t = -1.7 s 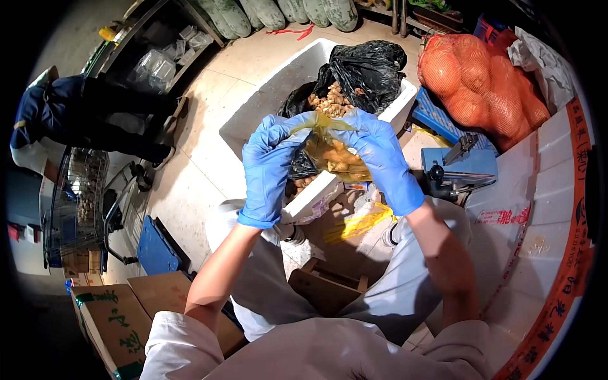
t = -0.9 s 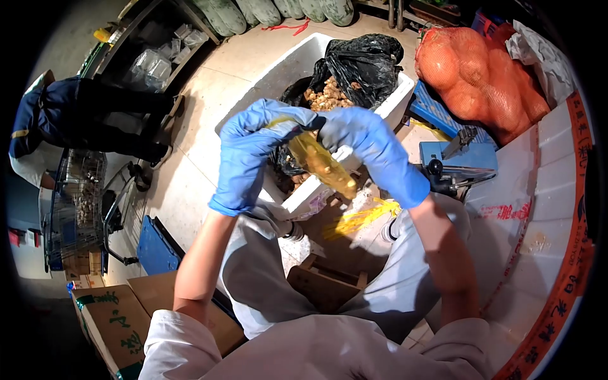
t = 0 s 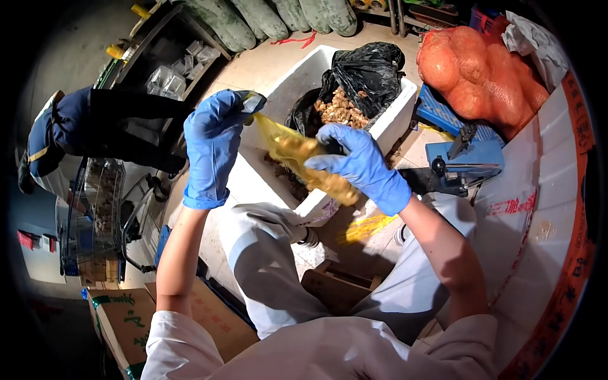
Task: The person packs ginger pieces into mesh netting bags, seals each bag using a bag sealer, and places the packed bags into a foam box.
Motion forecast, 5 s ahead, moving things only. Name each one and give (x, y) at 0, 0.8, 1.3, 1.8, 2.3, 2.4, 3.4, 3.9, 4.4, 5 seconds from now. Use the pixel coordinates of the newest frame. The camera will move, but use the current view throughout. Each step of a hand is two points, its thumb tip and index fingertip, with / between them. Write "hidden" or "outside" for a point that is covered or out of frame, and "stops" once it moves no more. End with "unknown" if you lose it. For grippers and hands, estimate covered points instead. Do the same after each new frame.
yellow mesh bag of ginger: (302, 157) (358, 168) (373, 177) (408, 192) (426, 177) (427, 175) (434, 162) (417, 169) (393, 179) (359, 201)
left hand: (250, 110)/(251, 99) (353, 130)/(351, 130) (376, 156)/(372, 154) (416, 174)/(408, 171) (435, 162)/(435, 161) (436, 160)/(436, 159) (442, 150)/(440, 145) (444, 166)/(446, 155) (398, 164)/(400, 168) (359, 178)/(370, 157)
right hand: (317, 161)/(325, 130) (347, 174)/(359, 141) (383, 177)/(386, 177) (385, 204)/(388, 205) (423, 178)/(430, 181) (422, 176)/(428, 182) (428, 184)/(427, 182) (432, 186)/(435, 184) (393, 181)/(395, 183) (362, 189)/(365, 188)

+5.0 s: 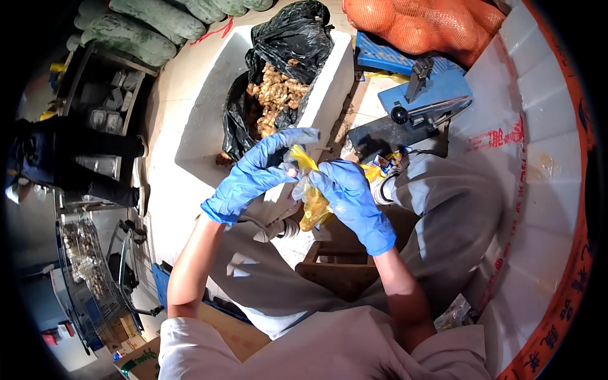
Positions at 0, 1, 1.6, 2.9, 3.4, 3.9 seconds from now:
yellow mesh bag of ginger: (312, 195) (300, 235) (316, 217) (332, 171) (376, 156) (395, 80)
left hand: (299, 172)/(308, 137) (273, 203)/(273, 191) (279, 180)/(279, 125) (319, 154)/(310, 156) (383, 131)/(377, 131) (397, 98)/(395, 95)
right hand: (311, 178)/(316, 174) (330, 194)/(328, 182) (307, 204)/(314, 204) (405, 175)/(405, 144) (373, 175)/(379, 176) (386, 172)/(380, 169)

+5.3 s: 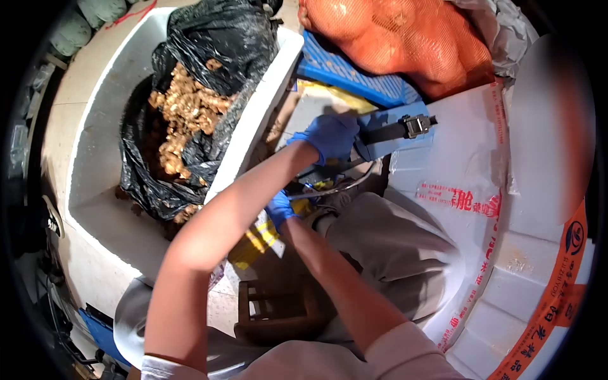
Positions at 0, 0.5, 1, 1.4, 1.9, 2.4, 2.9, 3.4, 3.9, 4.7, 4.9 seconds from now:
yellow mesh bag of ginger: hidden (317, 155) (338, 187) (325, 281) (336, 316) (385, 362) (417, 360) (413, 374) hidden (562, 290) (562, 290)
left hand: (347, 140)/(347, 133) (352, 143)/(352, 137) (363, 201)/(356, 203) (439, 356)/(436, 350) outside unknown
right hand: (257, 190)/(257, 183) (284, 204)/(286, 203) (424, 242)/(432, 223) (351, 342)/(369, 298) outside/(408, 360) outside outside unknown

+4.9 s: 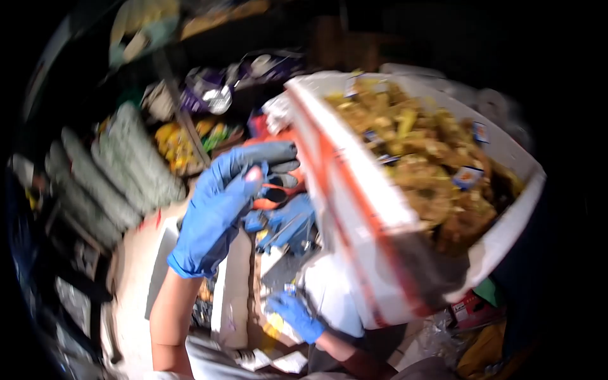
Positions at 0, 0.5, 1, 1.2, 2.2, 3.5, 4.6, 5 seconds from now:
empty yellow mesh bag: hidden hidden hidden hidden hidden hidden (190, 260) (183, 275)
white foam box with loose ginger in black liner: (204, 285) (204, 285) (191, 277) stops
left hand: (259, 168)/(278, 155) (225, 297)/(230, 292) (224, 329)/(207, 320) (220, 325)/(206, 318) (190, 284)/(186, 284) (184, 281)/(183, 281) (191, 272)/(196, 272) (171, 269)/(172, 270)
right hand: (272, 304)/(269, 299) (219, 322)/(224, 318) (210, 287)/(229, 269) (212, 284)/(227, 267) (231, 285)/(235, 282) (258, 288)/(256, 286) (188, 259)/(188, 261) (198, 285)/(192, 280)

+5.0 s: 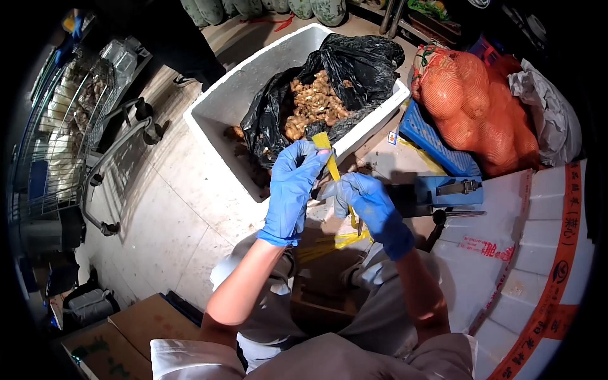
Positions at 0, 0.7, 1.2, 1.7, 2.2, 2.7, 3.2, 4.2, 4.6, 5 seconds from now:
empty yellow mesh bag: (334, 173) (366, 176) (392, 192) (370, 191) (381, 189) (372, 203) (361, 197) (353, 183) (372, 199) (344, 190)
left hand: (324, 154)/(321, 152) (354, 183)/(356, 185) (371, 200)/(371, 186) (363, 195)/(358, 178) (378, 209)/(376, 200) (375, 196)/(372, 185) (359, 183)/(358, 177) (313, 162)/(317, 154) (352, 175)/(354, 169) (315, 163)/(318, 155)
right hand: (345, 202)/(338, 186) (386, 168)/(378, 165) (399, 168)/(397, 166) (381, 186)/(381, 175) (392, 180)/(383, 165) (374, 177)/(374, 170) (360, 188)/(372, 178) (402, 177)/(389, 184) (400, 189)/(390, 174) (357, 194)/(360, 186)

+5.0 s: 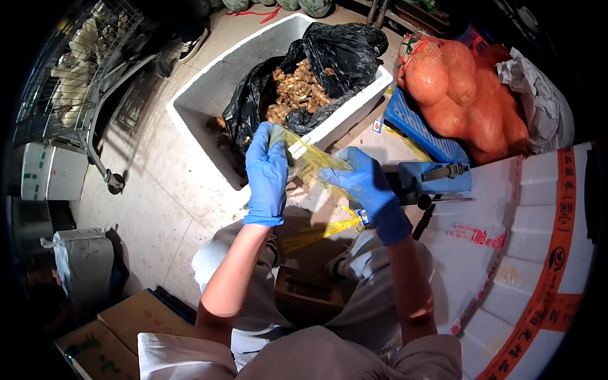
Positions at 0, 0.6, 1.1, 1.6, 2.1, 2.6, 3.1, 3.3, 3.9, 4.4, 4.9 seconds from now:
empty yellow mesh bag: (313, 163) (330, 165) (339, 173) (340, 174) (277, 163) (235, 149) (243, 146) (240, 150) (295, 162) (301, 167) (322, 172)
left hand: (282, 136)/(286, 128) (304, 150)/(307, 142) (318, 167)/(309, 157) (320, 169)/(317, 161) (263, 153)/(264, 138) (222, 144)/(218, 130) (228, 130)/(231, 127) (227, 126)/(234, 133) (286, 152)/(290, 144) (285, 148)/(292, 141) (313, 175)/(308, 164)
right hand: (327, 168)/(332, 161) (356, 164)/(349, 150) (360, 189)/(357, 167) (353, 180)/(355, 167) (337, 155)/(334, 146) (218, 196)/(225, 173) (242, 212)/(248, 198) (268, 222)/(271, 205) (293, 162)/(302, 157) (313, 164)/(313, 155) (338, 181)/(343, 158)

